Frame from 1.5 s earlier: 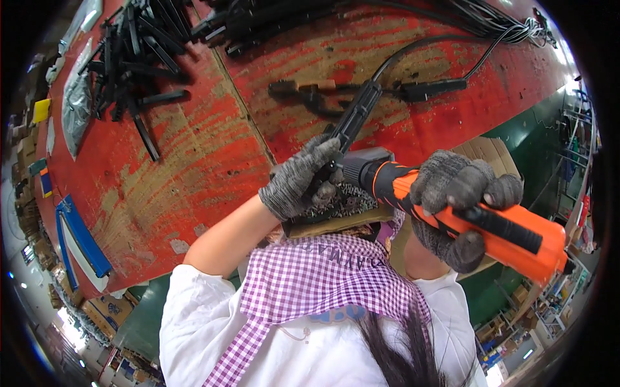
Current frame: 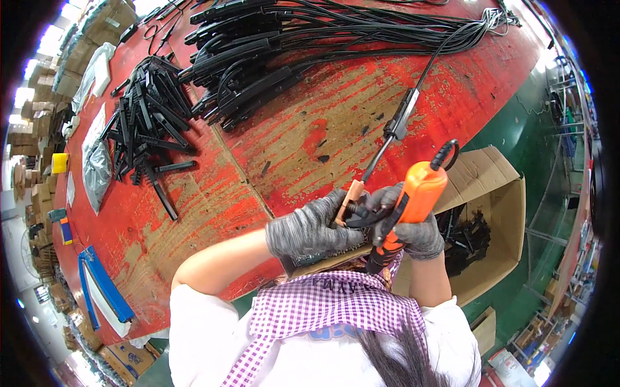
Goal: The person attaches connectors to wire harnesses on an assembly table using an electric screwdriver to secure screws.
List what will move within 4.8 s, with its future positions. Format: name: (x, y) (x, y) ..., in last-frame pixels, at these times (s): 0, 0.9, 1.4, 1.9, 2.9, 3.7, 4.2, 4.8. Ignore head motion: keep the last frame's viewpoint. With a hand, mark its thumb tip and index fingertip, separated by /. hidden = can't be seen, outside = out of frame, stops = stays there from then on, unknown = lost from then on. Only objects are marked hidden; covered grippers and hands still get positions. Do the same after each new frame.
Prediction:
orange electric screwdriver: (409, 211) (404, 200) (428, 226) (420, 224) (422, 231) (415, 226) (417, 225) (418, 234)
black electrode holder with copper jaw and cable: (368, 176) (354, 187) (309, 155) (325, 168) (344, 189) stops
left hand: (362, 229)/(367, 204) (358, 175)/(364, 182) (287, 155)/(314, 158) (303, 181)/(322, 182) (320, 196)/(339, 200) stops
right hand: (399, 234)/(389, 199) (403, 206)/(389, 180) (450, 225)/(448, 195) (424, 227)/(431, 200) (474, 266)/(486, 212) (468, 260)/(473, 208) (471, 252)/(476, 199) (464, 271)/(480, 215)

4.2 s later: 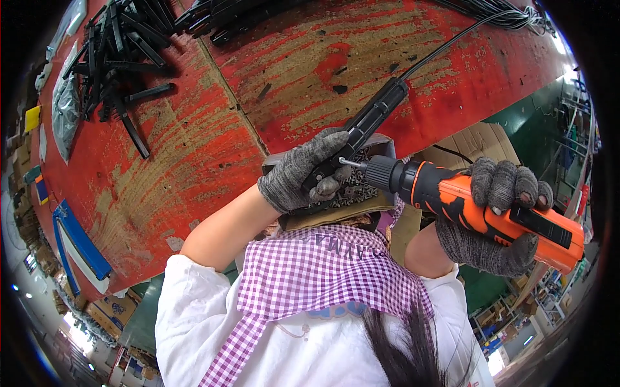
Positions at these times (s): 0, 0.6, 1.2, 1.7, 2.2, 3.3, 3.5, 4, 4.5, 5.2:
orange electric screwdriver: (475, 205) (475, 217) (475, 218) (470, 220) (509, 234) (441, 210) (426, 190) hidden hidden hidden
black electrode holder with copper jaw and cable: (358, 131) (359, 131) (359, 130) (360, 134) (342, 129) (272, 26) stops
cardboard box of screws: (339, 192) (339, 192) (339, 192) (339, 192) (339, 192) (339, 192) (339, 192) (337, 180) (337, 104) (253, 54)
left hand: (339, 134)/(357, 146) (342, 138)/(354, 145) (347, 143)/(354, 144) (346, 145)/(353, 145) (340, 153)/(341, 140) (288, 132)/(282, 110) (268, 166)/(253, 129) (273, 165)/(273, 148) (270, 112)/(273, 101) (189, 105)/(198, 105)
right hand: (527, 256)/(545, 200) (519, 276)/(545, 220) (510, 275)/(540, 223) (480, 277)/(516, 219) (491, 262)/(512, 214) (440, 209)/(439, 205) (423, 186)/(422, 183) (421, 189)/(421, 187) (415, 120)/(418, 115) (431, 89)/(424, 87)

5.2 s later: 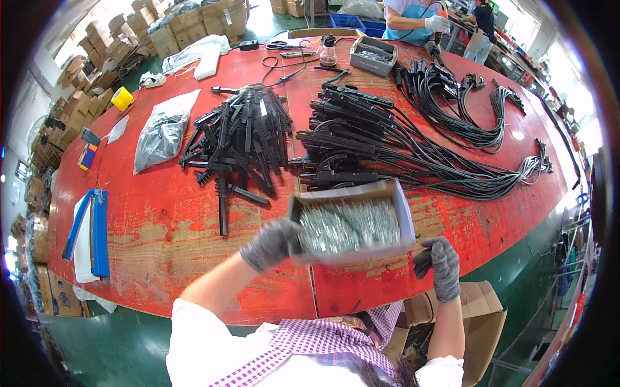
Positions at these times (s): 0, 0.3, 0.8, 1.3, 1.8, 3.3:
cardboard box of screws: (351, 224) (293, 84) (289, 78) (313, 80) stops
blue-handled cutting pliers: (336, 76) (336, 76) (336, 76) (351, 81) (347, 70) (510, 216)
left hand: (303, 228)/(306, 230) (271, 93)/(272, 92) (277, 87)/(275, 90) (355, 74)/(341, 72) (339, 70)/(334, 71) (454, 182)/(453, 170)
right hand: (421, 255)/(418, 254) (360, 293)/(369, 280) (346, 295)/(351, 284) (352, 309)/(359, 300) (352, 301)/(358, 290) (518, 209)/(513, 211)

